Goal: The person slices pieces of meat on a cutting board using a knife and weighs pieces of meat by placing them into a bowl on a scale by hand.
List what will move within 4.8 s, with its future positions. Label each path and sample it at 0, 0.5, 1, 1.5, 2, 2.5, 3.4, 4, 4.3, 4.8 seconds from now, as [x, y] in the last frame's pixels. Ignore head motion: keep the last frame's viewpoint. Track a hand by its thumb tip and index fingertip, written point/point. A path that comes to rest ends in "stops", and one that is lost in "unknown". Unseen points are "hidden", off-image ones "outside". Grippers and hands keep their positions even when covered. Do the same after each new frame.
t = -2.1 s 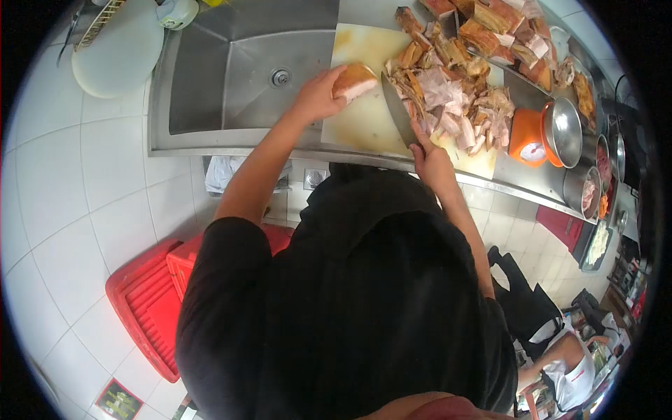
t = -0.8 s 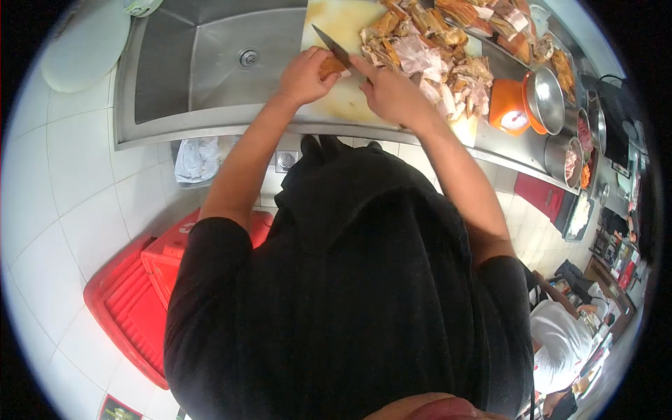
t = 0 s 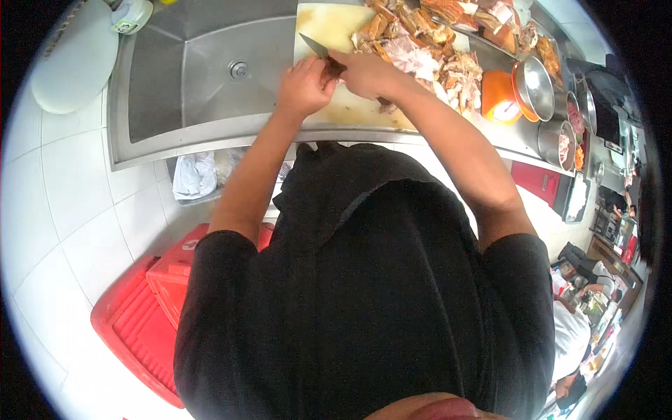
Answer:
large kitchen knife: [323, 54] [328, 60] [363, 57] [444, 113] [488, 154] [505, 169] [483, 143] [379, 103] [372, 103] [376, 113]
block of smoked pork belly: [329, 71] [328, 72] [305, 89] [373, 44] [547, 80] [534, 88] [541, 71] [343, 32] [336, 73] [328, 79]
left hand: [334, 79]/[327, 66] [335, 81]/[328, 64] [302, 84]/[291, 67] [374, 35]/[368, 23] [554, 83]/[557, 63] [538, 94]/[543, 77] [546, 68]/[543, 46] [343, 32]/[320, 3] [330, 87]/[325, 57] [319, 94]/[302, 69]
right hand: [344, 76]/[332, 55] [354, 103]/[345, 72] [379, 97]/[377, 65] [445, 154]/[460, 126] [477, 188]/[494, 164] [490, 203]/[506, 181] [478, 185]/[489, 157] [398, 130]/[392, 104] [389, 125]/[384, 101] [395, 136]/[390, 110]

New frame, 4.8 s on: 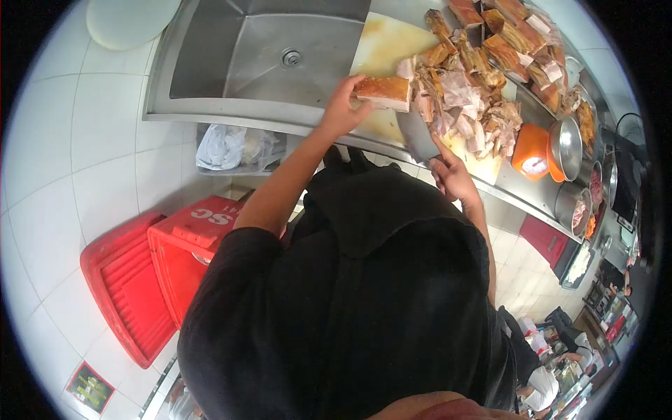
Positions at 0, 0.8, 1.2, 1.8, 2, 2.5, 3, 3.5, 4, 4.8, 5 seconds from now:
large kitchen knife: [418, 136] [412, 87] [397, 102] [392, 99] [394, 102] [392, 97] [387, 86] [433, 98] [417, 126] [448, 117] [463, 133]
block of smoked pork belly: [382, 92] [378, 103] [378, 103] [377, 104] [376, 105] [376, 102] [378, 104] [379, 107] [376, 109] [387, 79] [391, 82]
left hand: [370, 104]/[361, 75] [373, 110]/[366, 84] [378, 111]/[371, 86] [378, 109]/[375, 89] [377, 107]/[373, 87] [378, 107]/[374, 87] [374, 107]/[373, 86] [373, 119]/[371, 89] [367, 107]/[364, 85] [381, 85]/[377, 59] [384, 93]/[393, 66]
right hand: [431, 163]/[431, 137] [423, 128]/[427, 98] [413, 144]/[413, 110] [410, 138]/[404, 104] [411, 144]/[407, 109] [411, 137]/[405, 103] [399, 126]/[398, 93] [438, 145]/[444, 109] [419, 160]/[427, 130] [441, 159]/[458, 131] [451, 172]/[471, 146]

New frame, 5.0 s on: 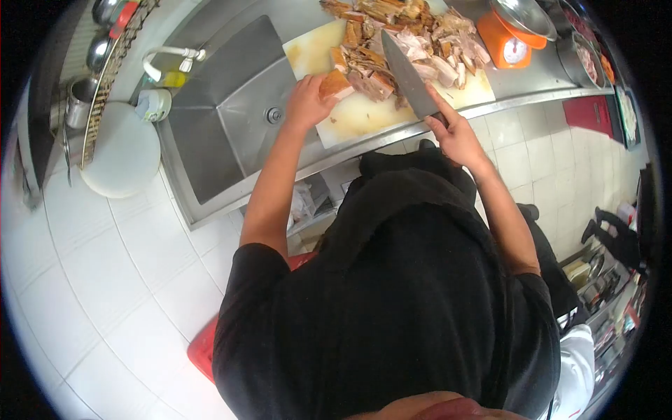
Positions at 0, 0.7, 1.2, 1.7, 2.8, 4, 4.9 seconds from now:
large kitchen knife: [411, 81] [486, 89] [530, 111] [541, 115] [506, 96] [333, 86] [324, 85]
block of smoked pork belly: [334, 87] [400, 34] outside [515, 11] outside [325, 106] [332, 100]
left hand: [336, 100]/[324, 74] [396, 28]/[385, 16] outside [520, 13]/outside outside [313, 101]/[298, 89] [337, 99]/[327, 92]
right hand: [429, 122]/[428, 86] [500, 126]/[500, 94] [537, 150]/[537, 118] [544, 148]/[548, 120] [520, 132]/[516, 100] [369, 106]/[345, 81] [336, 85]/[320, 72]

